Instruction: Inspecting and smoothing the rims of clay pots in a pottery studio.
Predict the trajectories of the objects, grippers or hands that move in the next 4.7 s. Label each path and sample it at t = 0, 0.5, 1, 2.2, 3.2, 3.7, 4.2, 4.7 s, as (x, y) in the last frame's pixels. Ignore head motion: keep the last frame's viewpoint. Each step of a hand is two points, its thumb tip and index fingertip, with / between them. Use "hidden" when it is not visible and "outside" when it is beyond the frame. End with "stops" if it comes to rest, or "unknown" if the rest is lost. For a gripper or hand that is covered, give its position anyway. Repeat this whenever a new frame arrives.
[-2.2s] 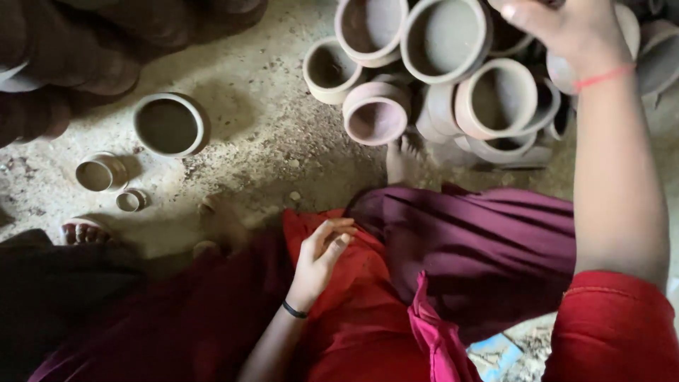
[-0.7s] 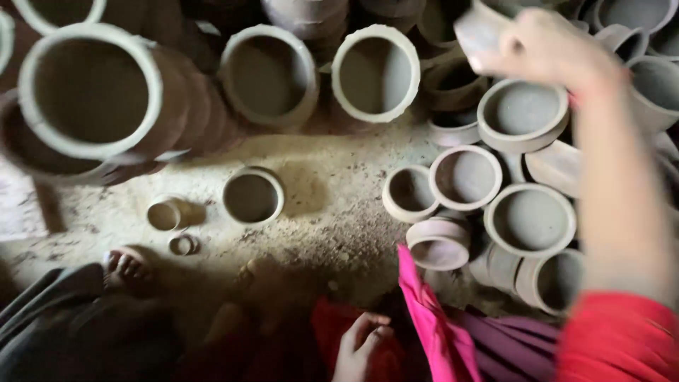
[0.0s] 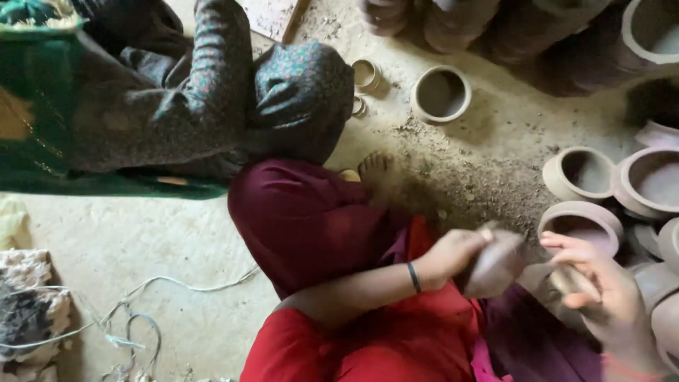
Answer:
small unfired clay pot: (494, 263) (501, 268) (504, 294) (500, 315) (501, 303) (496, 333) (490, 338) (523, 327)
small ring-shaped smoothing tool: (573, 284) (512, 299) (513, 353) (539, 377) (564, 369) outside (531, 292) outside
left hand: (494, 243)/(500, 253) (476, 229)/(502, 239) (474, 264)/(491, 261) (459, 330)/(485, 327) (455, 256)/(481, 273) outside/(485, 373) outside/(481, 370) (482, 296)/(514, 324)
right hand: (549, 313)/(541, 273) (488, 300)/(526, 275) (490, 341)/(538, 328) (513, 379)/(559, 352) (549, 359)/(586, 327) outside (551, 308)/(521, 277) outside/(541, 358)

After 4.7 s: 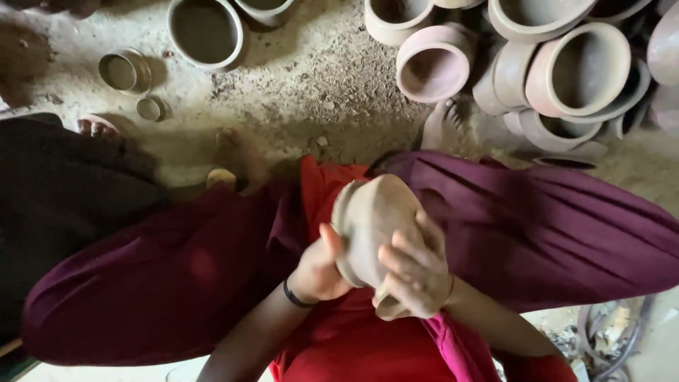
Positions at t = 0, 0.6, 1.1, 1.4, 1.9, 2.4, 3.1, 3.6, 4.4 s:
small unfired clay pot: (377, 230) (372, 229) (363, 224) (365, 223) (368, 223) (367, 223) (364, 221) (363, 217) (374, 223)
small ring-shaped smoothing tool: (390, 303) (438, 197) (367, 253) (370, 255) (367, 246) (368, 244) (370, 243) (410, 269) (378, 263)
left hand: (327, 234)/(385, 219) (344, 245)/(368, 249) (343, 225)/(370, 262) (348, 225)/(367, 263) (350, 223)/(371, 268) (347, 221)/(377, 256) (340, 221)/(379, 233) (330, 201)/(352, 217) (333, 207)/(358, 222)
right hand: (384, 305)/(388, 261) (417, 195)/(415, 166) (347, 255)/(368, 215) (348, 253)/(368, 214) (349, 248)/(365, 207) (353, 245)/(364, 205) (360, 250)/(359, 209) (394, 273)/(399, 226) (366, 263)/(380, 217)

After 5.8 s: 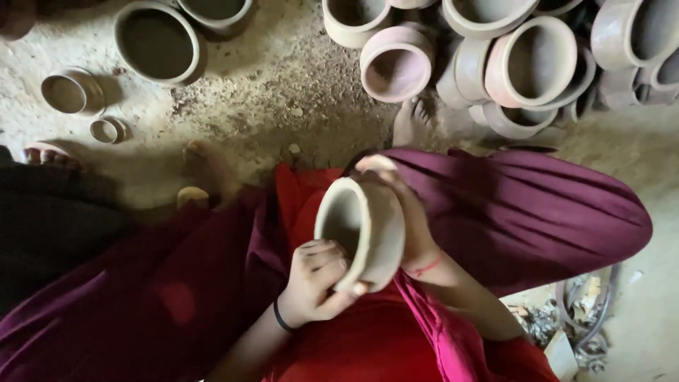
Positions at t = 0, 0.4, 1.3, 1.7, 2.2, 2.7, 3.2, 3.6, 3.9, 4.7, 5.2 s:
small unfired clay pot: (359, 233) (365, 215) (359, 216) (362, 216) (363, 217) (358, 218) (366, 223) (361, 223) (363, 220) (371, 223) (369, 218)
small ring-shaped smoothing tool: (378, 164) (372, 259) (379, 264) (367, 258) (363, 247) (352, 229) (385, 262) (386, 257) (443, 261) (392, 147) (397, 255)
left hand: (361, 283)/(348, 273) (325, 242)/(372, 234) (339, 234)/(370, 257) (330, 233)/(376, 221) (340, 224)/(370, 241) (331, 209)/(357, 222) (323, 214)/(353, 220) (308, 207)/(343, 207) (296, 196)/(335, 183) (364, 279)/(358, 268) (338, 266)/(367, 257)
right hand: (394, 177)/(371, 163) (353, 268)/(381, 219) (358, 283)/(377, 231) (347, 266)/(361, 219) (344, 252)/(351, 209) (344, 241)/(338, 198) (371, 264)/(381, 219) (377, 255)/(379, 219) (411, 268)/(437, 221) (409, 167)/(403, 130) (392, 204)/(381, 178)

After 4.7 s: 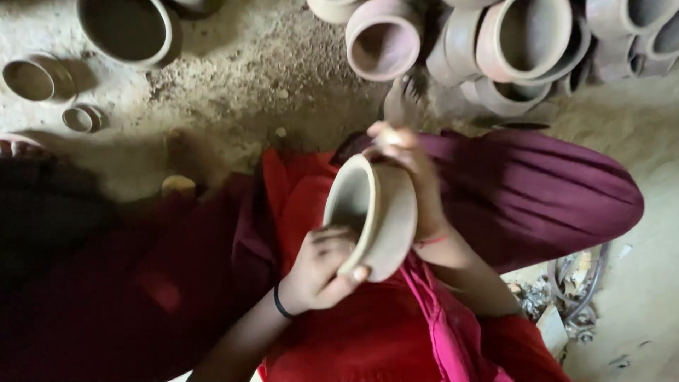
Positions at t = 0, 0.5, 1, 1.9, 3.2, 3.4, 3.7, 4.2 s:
small unfired clay pot: (369, 218) (367, 213) (382, 228) (375, 237) (372, 235) (358, 220) (358, 220) (356, 214)
small ring-shaped smoothing tool: (390, 139) (396, 251) (440, 173) (359, 167) (380, 164) (452, 179) (439, 251) (374, 258)
left hand: (363, 275)/(356, 264) (336, 264)/(365, 253) (369, 284)/(357, 274) (379, 290)/(369, 286) (329, 271)/(338, 263) (295, 202)/(337, 186) (295, 195)/(336, 183) (298, 197)/(342, 182)
right hand: (408, 160)/(402, 121) (391, 199)/(379, 171) (430, 193)/(411, 154) (399, 190)/(393, 167) (412, 164)/(393, 153) (445, 187)/(436, 147) (424, 264)/(453, 206) (355, 258)/(377, 219)

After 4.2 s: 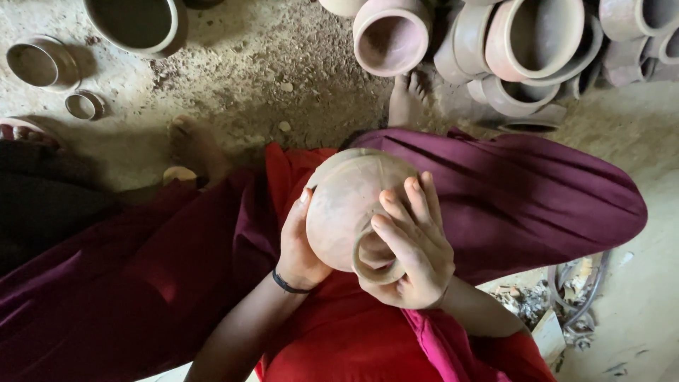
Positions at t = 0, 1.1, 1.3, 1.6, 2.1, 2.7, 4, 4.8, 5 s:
small unfired clay pot: (361, 209) (348, 214) (363, 203) (337, 212) (348, 204) (364, 209) (337, 180) (381, 212) (350, 189)
small ring-shaped smoothing tool: (379, 255) (405, 235) (413, 203) (377, 240) (384, 241) (327, 154) (370, 153) (339, 162) (370, 143)
left hand: (302, 190)/(347, 177) (303, 204)/(344, 193) (329, 248)/(372, 223) (389, 301)/(384, 230) (383, 264)/(386, 238) (365, 254)/(372, 233) (376, 215)/(368, 189) (386, 259)/(386, 245) (388, 227)/(375, 206)
right hand: (359, 254)/(383, 215) (390, 238)/(413, 190) (401, 214)/(415, 157) (365, 254)/(382, 203) (373, 247)/(377, 202) (334, 165)/(330, 175) (363, 153)/(351, 126) (343, 173)/(336, 186) (366, 150)/(350, 138)

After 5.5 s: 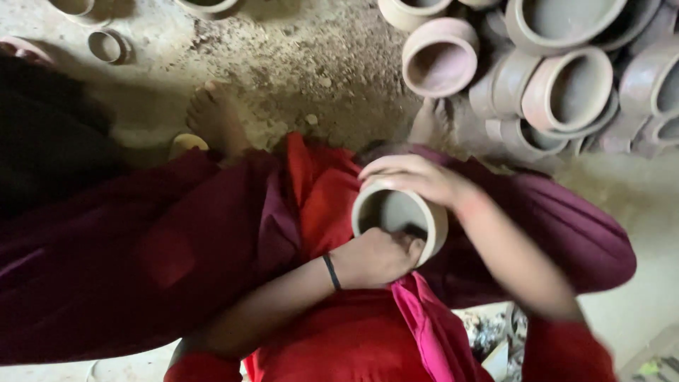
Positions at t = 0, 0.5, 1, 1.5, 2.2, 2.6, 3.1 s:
small unfired clay pot: (399, 221) (397, 182) (377, 186) (361, 178) (371, 162) (358, 185) (344, 156)
small ring-shaped smoothing tool: (409, 142) (410, 128) (412, 168) (407, 167) (418, 137) (358, 168) (395, 177)
left hand: (407, 257)/(412, 243) (384, 227)/(389, 197) (352, 180)/(350, 148) (336, 176)/(334, 140) (356, 185)/(330, 145) (342, 176)/(332, 143) (315, 153)/(312, 130)
right hand: (387, 186)/(370, 176) (426, 134)/(405, 114) (399, 186)/(385, 138) (401, 194)/(398, 141) (417, 129)/(423, 101) (351, 196)/(344, 147) (380, 189)/(406, 152)

